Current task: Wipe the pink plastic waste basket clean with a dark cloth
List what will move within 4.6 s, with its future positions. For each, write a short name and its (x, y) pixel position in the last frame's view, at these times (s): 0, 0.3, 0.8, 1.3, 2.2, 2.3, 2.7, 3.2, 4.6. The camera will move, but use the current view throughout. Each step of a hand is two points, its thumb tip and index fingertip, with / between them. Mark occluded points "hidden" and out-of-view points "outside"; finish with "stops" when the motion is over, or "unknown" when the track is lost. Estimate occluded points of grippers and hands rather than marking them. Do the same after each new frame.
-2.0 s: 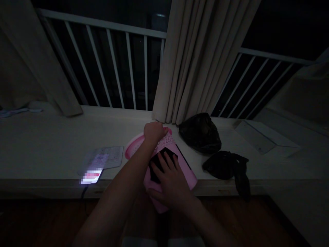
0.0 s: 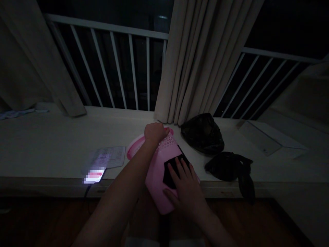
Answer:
dark cloth: (176, 169) (170, 165) (166, 161) (166, 160) (169, 158) (166, 163) (168, 159) (165, 161) (165, 164)
right hand: (167, 187)/(169, 164) (158, 185)/(162, 160) (153, 182)/(157, 157) (153, 183)/(157, 156) (155, 178)/(159, 154) (154, 180)/(158, 156) (155, 176)/(159, 154) (153, 177)/(158, 155) (154, 183)/(158, 158)

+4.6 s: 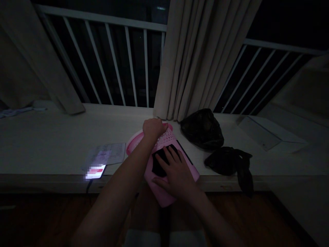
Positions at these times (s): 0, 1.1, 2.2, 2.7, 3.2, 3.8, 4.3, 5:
dark cloth: (165, 160) (168, 162) (175, 163) (174, 169) (175, 167) (176, 168) (176, 174) (178, 180)
right hand: (154, 178)/(157, 153) (156, 184)/(160, 156) (164, 182)/(169, 156) (165, 185)/(168, 160) (164, 185)/(168, 160) (166, 186)/(170, 162) (166, 191)/(168, 166) (172, 194)/(171, 172)

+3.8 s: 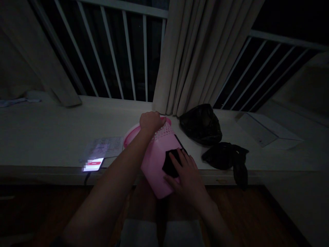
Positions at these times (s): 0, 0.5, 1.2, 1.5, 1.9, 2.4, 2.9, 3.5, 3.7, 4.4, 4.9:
dark cloth: (173, 162) (172, 168) (175, 173) (176, 174) (177, 178) (183, 174) (181, 180) (183, 180) (186, 179) (186, 185) (191, 178)
right hand: (162, 179)/(167, 156) (163, 183)/(165, 160) (168, 186)/(168, 166) (170, 186)/(170, 167) (170, 185)/(171, 171) (182, 184)/(176, 175) (185, 189)/(177, 183) (189, 189)/(181, 182) (190, 190)/(182, 182) (190, 194)/(184, 183) (193, 189)/(187, 178)

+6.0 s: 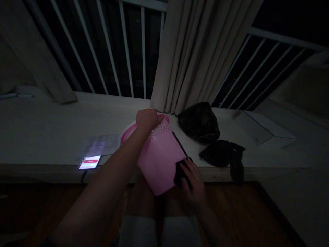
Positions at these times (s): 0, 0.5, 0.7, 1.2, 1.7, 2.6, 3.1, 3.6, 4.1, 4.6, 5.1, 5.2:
dark cloth: (182, 172) (178, 173) (181, 168) (175, 169) (172, 164) (169, 158) (170, 154) (175, 158) (171, 156) (172, 163) (170, 163) (174, 160)
right hand: (183, 177)/(181, 163) (179, 178)/(177, 164) (180, 174)/(178, 161) (174, 172)/(172, 159) (170, 169)/(170, 153) (163, 169)/(168, 148) (161, 167)/(167, 146) (179, 154)/(177, 147) (171, 167)/(173, 156) (165, 173)/(168, 167) (162, 178)/(166, 155) (162, 177)/(167, 154)

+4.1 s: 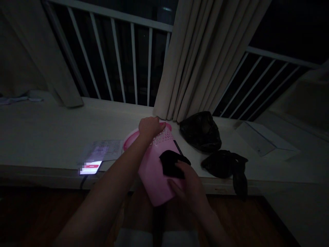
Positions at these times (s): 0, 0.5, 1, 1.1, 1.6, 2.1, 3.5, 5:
dark cloth: (173, 163) (174, 170) (171, 171) (176, 168) (171, 170) (175, 167) (168, 156) (168, 150)
right hand: (173, 175)/(175, 164) (167, 181)/(169, 175) (163, 186)/(168, 162) (164, 185)/(169, 161) (161, 187)/(169, 160) (162, 184)/(172, 157) (157, 169)/(163, 150) (154, 166)/(163, 144)

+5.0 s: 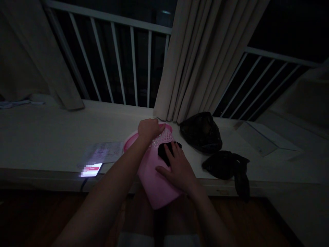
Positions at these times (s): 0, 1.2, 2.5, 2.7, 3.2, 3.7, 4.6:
dark cloth: (169, 152) (166, 153) (165, 155) (162, 158) (160, 160) (167, 162) (183, 169)
right hand: (155, 169)/(163, 146) (157, 159)/(163, 145) (158, 164)/(158, 151) (156, 167)/(156, 153) (161, 163)/(157, 155) (175, 154)/(177, 154) (189, 161)/(195, 167)

